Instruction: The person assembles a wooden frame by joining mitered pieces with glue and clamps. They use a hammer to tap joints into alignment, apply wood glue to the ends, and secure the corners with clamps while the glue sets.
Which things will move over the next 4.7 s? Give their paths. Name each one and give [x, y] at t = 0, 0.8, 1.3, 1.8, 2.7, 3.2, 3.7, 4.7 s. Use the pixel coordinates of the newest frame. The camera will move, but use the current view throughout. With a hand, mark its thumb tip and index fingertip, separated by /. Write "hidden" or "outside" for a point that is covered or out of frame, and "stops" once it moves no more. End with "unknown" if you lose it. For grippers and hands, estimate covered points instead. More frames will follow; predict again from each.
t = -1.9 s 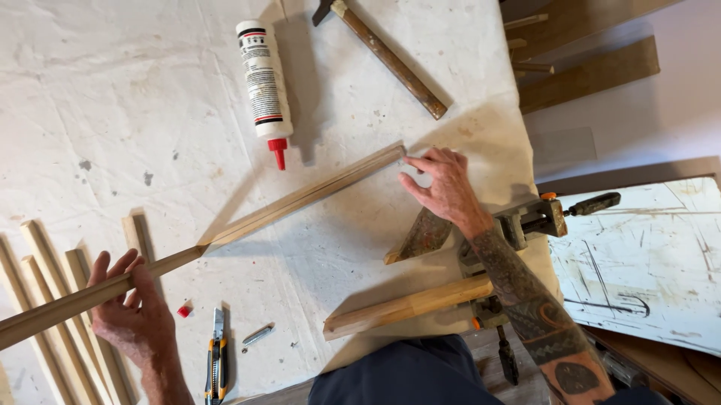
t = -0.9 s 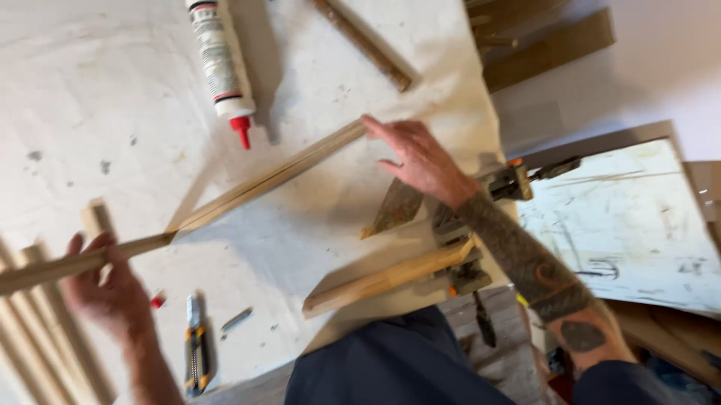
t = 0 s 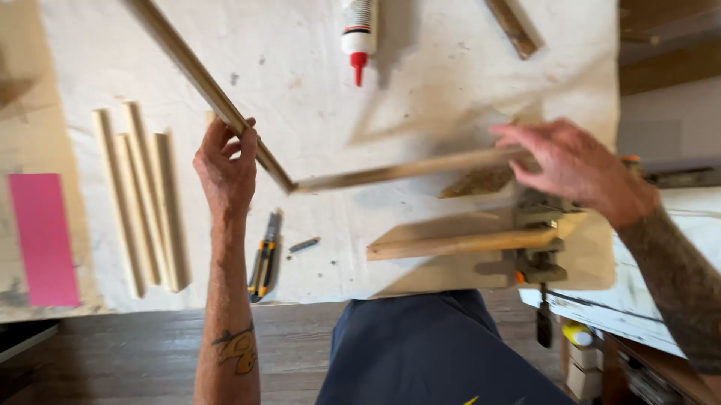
L-shaped wooden frame half: [220, 101] [306, 145] [318, 153] stops
L-shaped wooden frame half: [211, 118] [211, 118] [211, 118] [221, 202] [203, 256] [201, 270] [211, 226] [206, 197]
white glue bottle with red nozzle: [359, 23] [359, 23] [359, 23] [359, 23] [342, 82] [294, 135] [355, 95] [235, 24]
left hand: [250, 131]/[239, 117] [317, 180]/[306, 167] [292, 197]/[283, 185] [237, 222]/[208, 209] [218, 266]/[206, 249] [209, 279]/[197, 259] [216, 235]/[214, 210] [229, 206]/[214, 190]
right hand: [513, 168]/[488, 128] [535, 245]/[505, 209] [530, 233]/[528, 186] [389, 54]/[413, 30] [353, 72]/[348, 52] [293, 160]/[300, 96] [344, 126]/[357, 55] [217, 32]/[231, 9]

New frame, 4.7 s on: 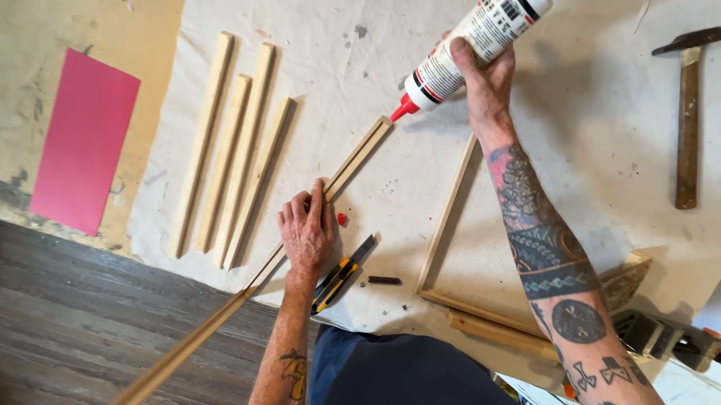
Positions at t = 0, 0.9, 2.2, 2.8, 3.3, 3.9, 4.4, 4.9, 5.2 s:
L-shaped wooden frame half: [327, 197] [323, 199] [327, 198] [294, 234] [307, 224] [301, 231] [298, 232] [296, 240] [323, 206]
white glue bottle with red nozzle: [473, 45] [430, 56] [477, 40] [301, 253] outside outside outside outside [264, 91]
left hand: [326, 204]/[318, 181] [328, 206]/[317, 182] [331, 205]/[317, 181] [340, 193]/[333, 176] [347, 195]/[346, 186] [343, 201]/[345, 191] [331, 199]/[335, 191] [336, 195]/[335, 175] [355, 203]/[332, 173]
right hand: [456, 45]/[471, 22] [432, 38]/[434, 29] [503, 13]/[482, 8] unknown

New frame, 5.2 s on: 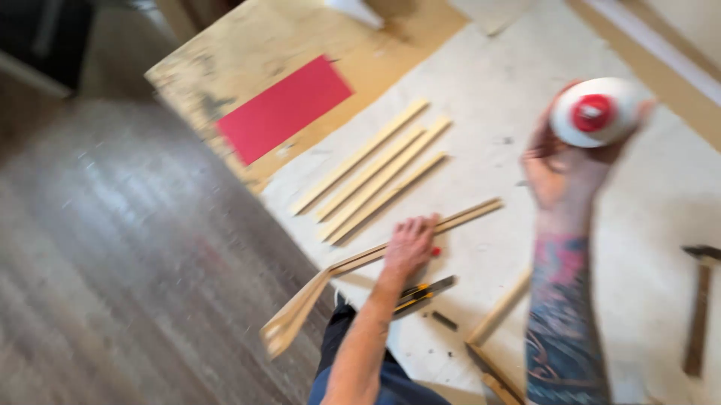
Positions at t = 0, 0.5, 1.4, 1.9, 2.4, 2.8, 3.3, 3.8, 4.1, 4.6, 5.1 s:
L-shaped wooden frame half: [411, 236] [423, 232] [428, 233] [432, 232] stops
white glue bottle with red nozzle: [595, 113] [534, 101] [529, 130] stops
right hand: [638, 116]/[594, 95] [529, 82]/[526, 112] [518, 223]/[514, 201] [513, 216]/[506, 197] [515, 217]/[509, 201] [515, 216]/[510, 198] [514, 220]/[510, 202] [509, 223]/[506, 204] [511, 222]/[507, 205] [509, 220]/[508, 200] [509, 215]/[508, 192]

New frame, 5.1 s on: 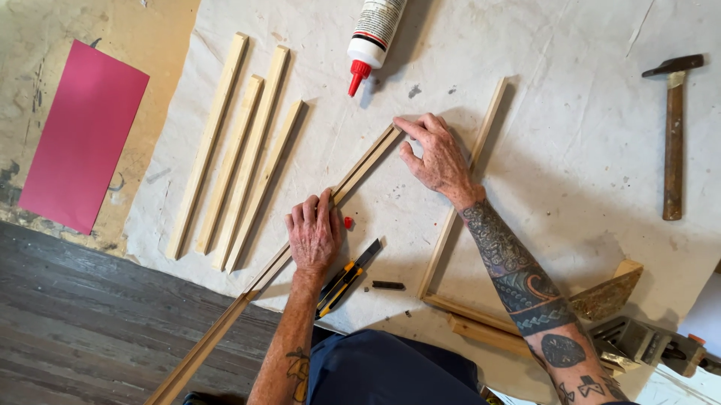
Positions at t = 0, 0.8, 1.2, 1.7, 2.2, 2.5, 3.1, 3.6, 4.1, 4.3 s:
right hand: [404, 147]/[393, 119] [405, 147]/[392, 122] [405, 149]/[392, 126] [407, 149]/[392, 127] [410, 145]/[398, 121] [409, 141]/[395, 119] [385, 204]/[366, 184] outside outside outside

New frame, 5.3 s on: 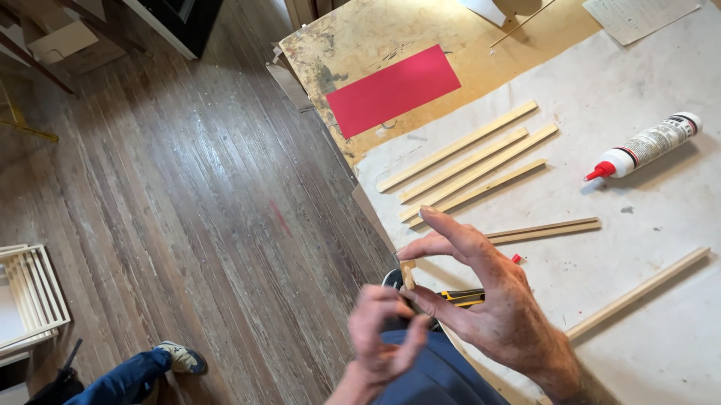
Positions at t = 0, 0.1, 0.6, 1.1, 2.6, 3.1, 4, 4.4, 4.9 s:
left hand: [428, 315]/[411, 305] [410, 301]/[385, 272] [404, 282]/[396, 260] [404, 281]/[398, 261] stops
right hand: [408, 295]/[430, 211] [407, 295]/[428, 212] [417, 318]/[431, 268] [426, 350]/[420, 276] [449, 372]/[418, 260] [461, 384]/[419, 262] [474, 365]/[428, 257] [471, 363]/[426, 262] [471, 377]/[425, 272]

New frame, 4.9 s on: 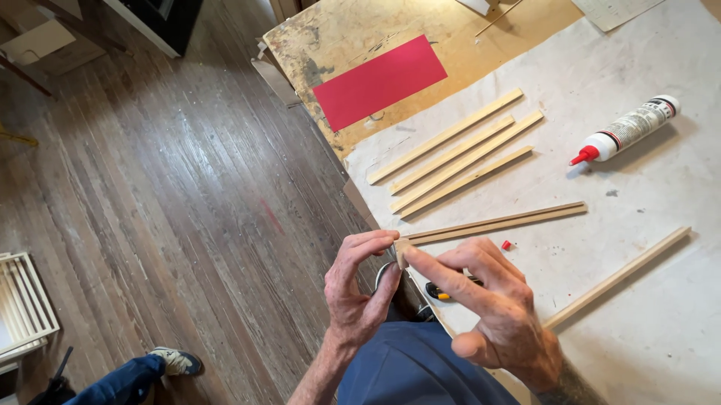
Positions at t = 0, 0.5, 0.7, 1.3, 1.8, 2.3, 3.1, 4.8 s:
L-shaped wooden frame half: [496, 224] [495, 224] [496, 223] [496, 222] [501, 215] [524, 221] [501, 225] [497, 215]
left hand: [397, 260]/[389, 241] [397, 260]/[392, 241] [399, 260]/[392, 241] [400, 259]/[393, 239] [399, 252]/[392, 233] [401, 248]/[397, 224] [383, 243]/[384, 213] [403, 220]/[398, 197]
right hand: [467, 352]/[419, 254] [476, 360]/[424, 255] [461, 355]/[418, 243] [456, 337]/[420, 234] [454, 332]/[434, 242] outside/[522, 379] outside unknown

